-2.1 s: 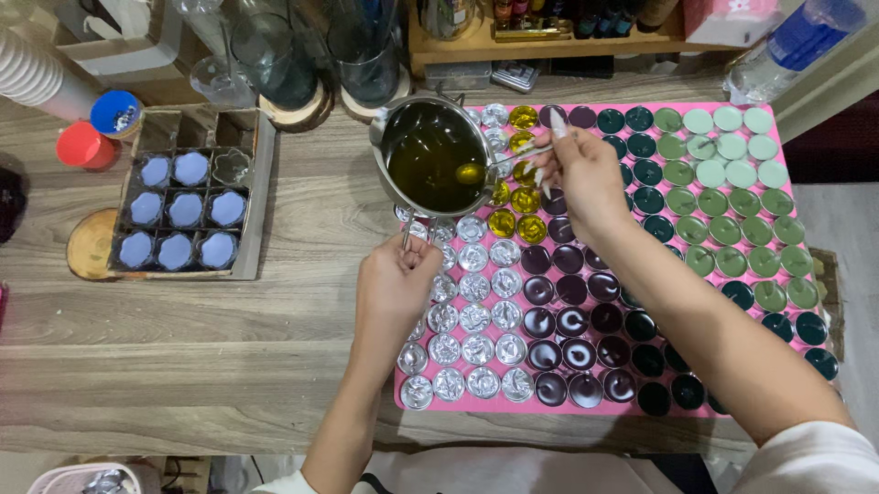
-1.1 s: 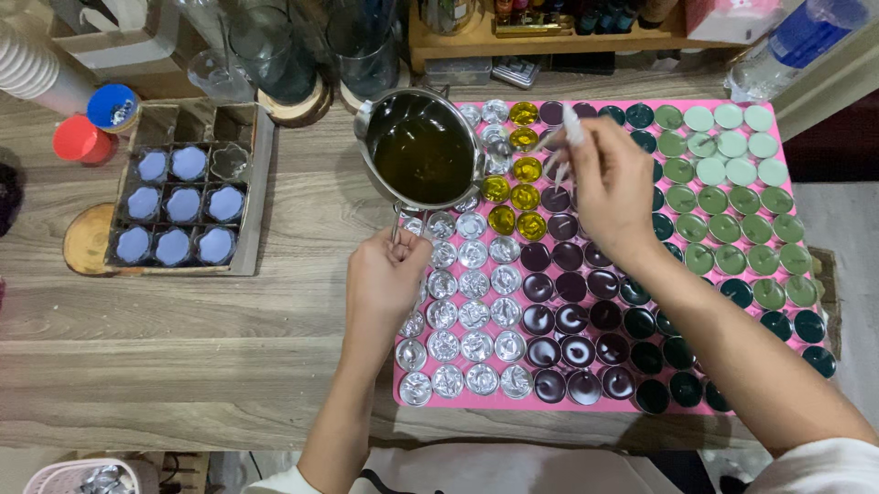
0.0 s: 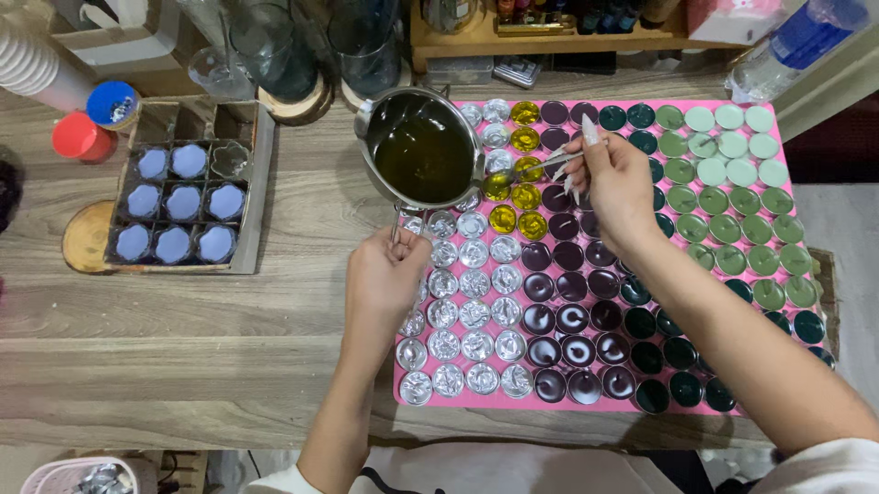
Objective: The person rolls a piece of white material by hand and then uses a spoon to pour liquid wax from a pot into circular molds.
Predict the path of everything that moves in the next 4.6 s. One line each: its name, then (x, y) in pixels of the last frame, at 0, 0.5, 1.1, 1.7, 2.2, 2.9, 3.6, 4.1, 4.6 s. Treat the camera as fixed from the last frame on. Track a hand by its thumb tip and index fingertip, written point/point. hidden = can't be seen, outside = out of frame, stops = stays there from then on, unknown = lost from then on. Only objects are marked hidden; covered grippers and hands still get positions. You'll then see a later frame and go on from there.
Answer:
steel melting pot: (422, 148) (419, 144) (433, 129) (430, 127) (431, 128) (431, 128) (428, 127) stops
metal spoon: (540, 166) (539, 133) (502, 128) (546, 142) (525, 119) (531, 139) (519, 121) (515, 131) (541, 141)
left hand: (424, 242)/(420, 254) (422, 240)/(417, 253) (431, 224)/(425, 236) (430, 221)/(424, 231) (431, 221)/(424, 231) (433, 220)/(425, 229) (431, 218)/(424, 230) stops
right hand: (589, 131)/(568, 150) (591, 108)/(571, 118) (542, 104)/(525, 116) (593, 115)/(573, 129) (566, 103)/(548, 108) (582, 111)/(562, 125) (557, 102)/(540, 107) (571, 107)/(553, 119) (592, 114)/(571, 128)

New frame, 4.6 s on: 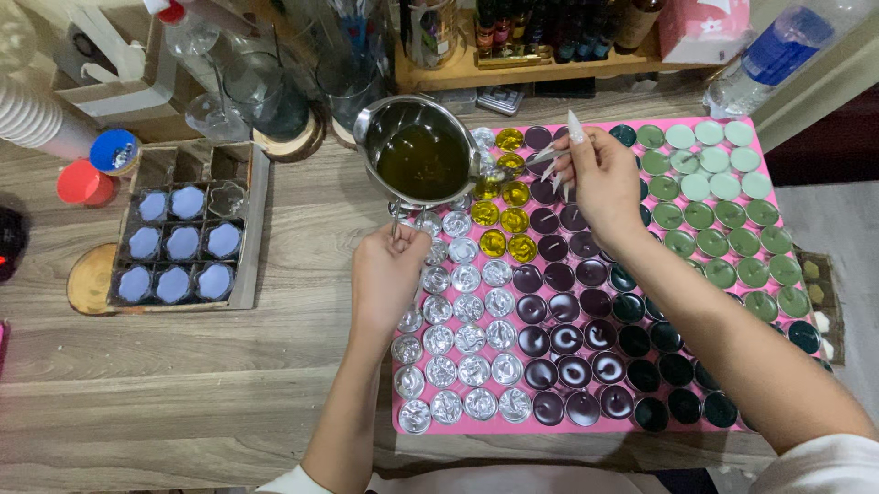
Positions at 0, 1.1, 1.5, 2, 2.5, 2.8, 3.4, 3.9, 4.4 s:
steel melting pot: (418, 150) (409, 138) (410, 135) (411, 136) (406, 135) stops
metal spoon: (530, 162) (511, 150) (480, 121) (502, 131) (519, 141) (505, 115) (484, 132) (522, 140) (488, 105)
left hand: (424, 237)/(421, 251) (416, 220)/(414, 242) (423, 216)/(423, 232) stops
right hand: (577, 134)/(558, 148) (558, 131)/(543, 135) (521, 94)/(503, 106) (553, 108)/(536, 117) (555, 120)/(541, 127) (547, 93)/(530, 101) (526, 107)/(511, 118) (566, 105)/(548, 123) (533, 78)/(513, 92)

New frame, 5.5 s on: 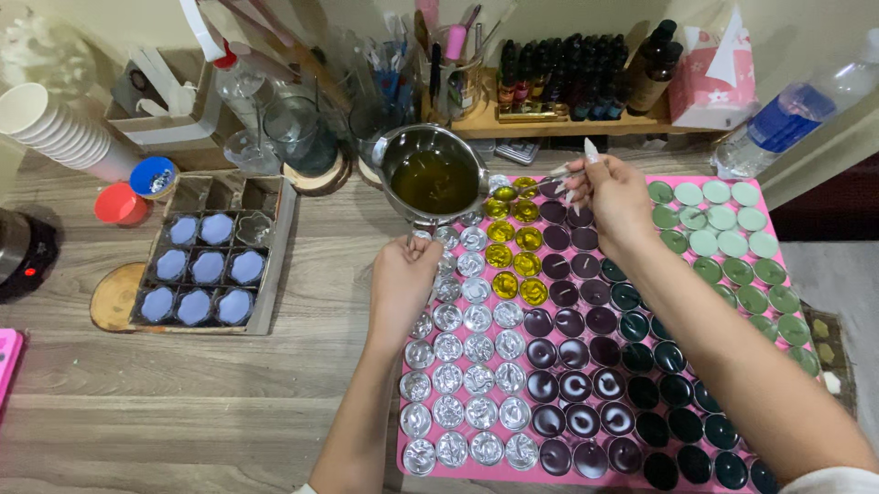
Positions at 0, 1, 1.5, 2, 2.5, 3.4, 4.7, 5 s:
metal spoon: (541, 182) (486, 169) (537, 177) (530, 164) (484, 170) (531, 161) (533, 149) (533, 161)
right hand: (591, 156)/(572, 169) (526, 146)/(511, 154) (588, 153)/(571, 164) (570, 139)/(553, 148) (521, 146)/(506, 157) (555, 144)/(547, 153) (580, 122)/(562, 135) (564, 139)/(552, 147)

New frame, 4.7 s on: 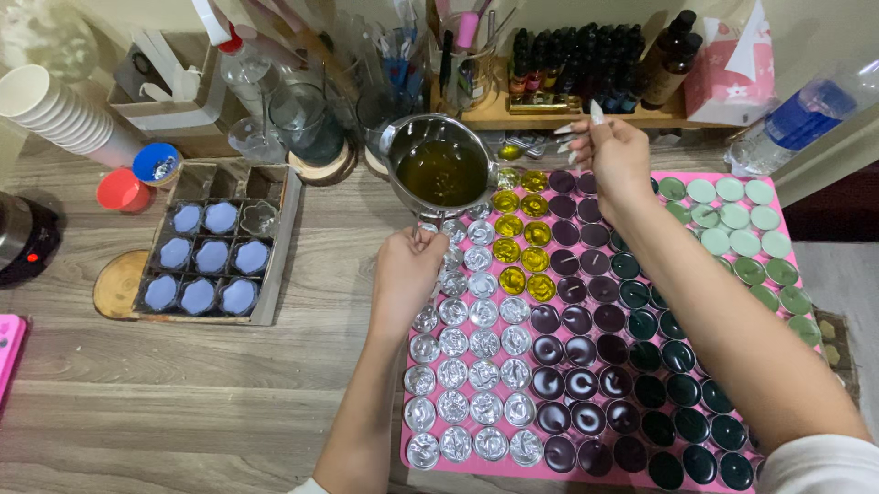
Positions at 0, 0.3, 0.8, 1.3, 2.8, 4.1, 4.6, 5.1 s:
metal spoon: (547, 144) (547, 156) (494, 158) (514, 151) (512, 149) (496, 164) (546, 148) (548, 141)
right hand: (597, 116)/(577, 129) (580, 134)/(567, 142) (528, 129)/(514, 139) (564, 126)/(547, 138) (559, 127)/(544, 135) (531, 136)/(516, 148) (598, 124)/(578, 134) (578, 117)/(561, 129)

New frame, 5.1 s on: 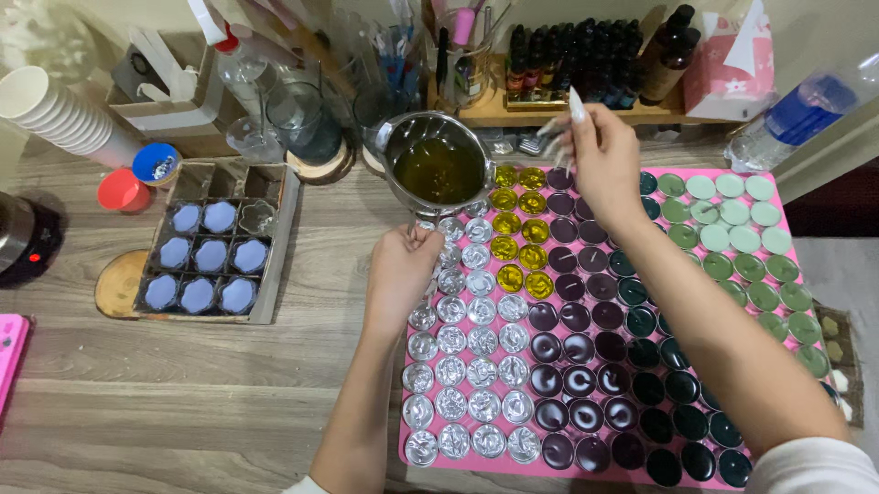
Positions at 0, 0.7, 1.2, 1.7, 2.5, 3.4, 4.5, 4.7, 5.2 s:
steel melting pot: (435, 161) (439, 163) (438, 162) (436, 164) (428, 170) (443, 269) (444, 268) (448, 269) (454, 268)
metal spoon: (545, 136) (512, 153) (545, 160) (541, 178) (607, 176) (572, 265) (557, 289) (558, 285) (522, 273)
left hand: (437, 237)/(429, 259) (438, 237)/(434, 255) (440, 237)/(432, 257) (437, 238)/(433, 258) (420, 255)/(421, 267) (435, 371)/(434, 383) (442, 363)/(443, 379) (444, 365)/(444, 383) (448, 367)/(447, 381)
right hand: (575, 112)/(558, 124) (559, 133)/(544, 139) (593, 135)/(575, 149) (587, 151)/(569, 163) (674, 156)/(648, 167) (631, 259)/(604, 263) (608, 273)/(588, 280) (608, 277)/(589, 279) (566, 251)/(546, 261)

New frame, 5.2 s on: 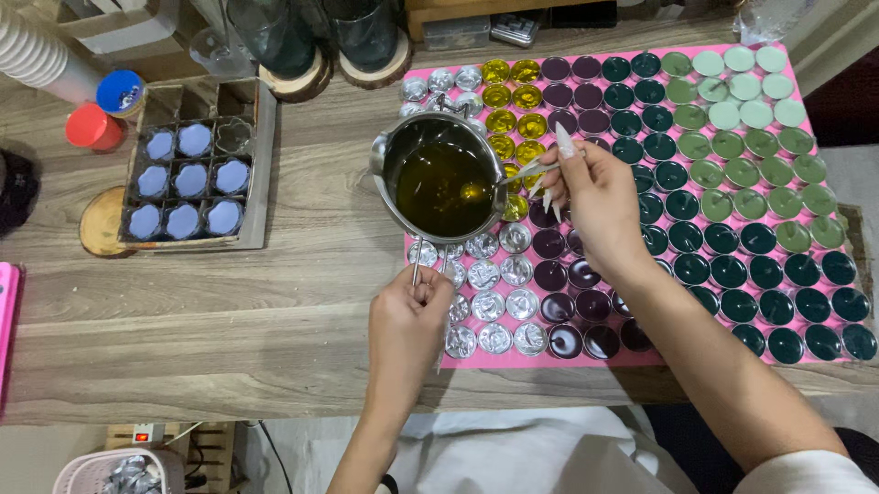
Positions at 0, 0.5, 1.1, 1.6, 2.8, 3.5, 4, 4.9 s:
steel melting pot: (441, 177) (439, 179) (437, 177) (438, 176) (439, 187) (436, 203) stops
metal spoon: (516, 177) (553, 183) (573, 179) (579, 180) (543, 179) (535, 203) (553, 213) (557, 202)
left hand: (444, 281)/(445, 296) (445, 280)/(443, 294) (444, 280)/(443, 293) (443, 279)/(442, 293) (439, 289)/(441, 304) (433, 308)/(433, 324) stops
right hand: (564, 147)/(542, 161) (614, 154)/(589, 167) (628, 165)/(606, 174) (637, 165)/(612, 175) (605, 161)/(579, 171) (597, 176)/(573, 188) (607, 200)/(589, 207) (622, 177)/(598, 190)

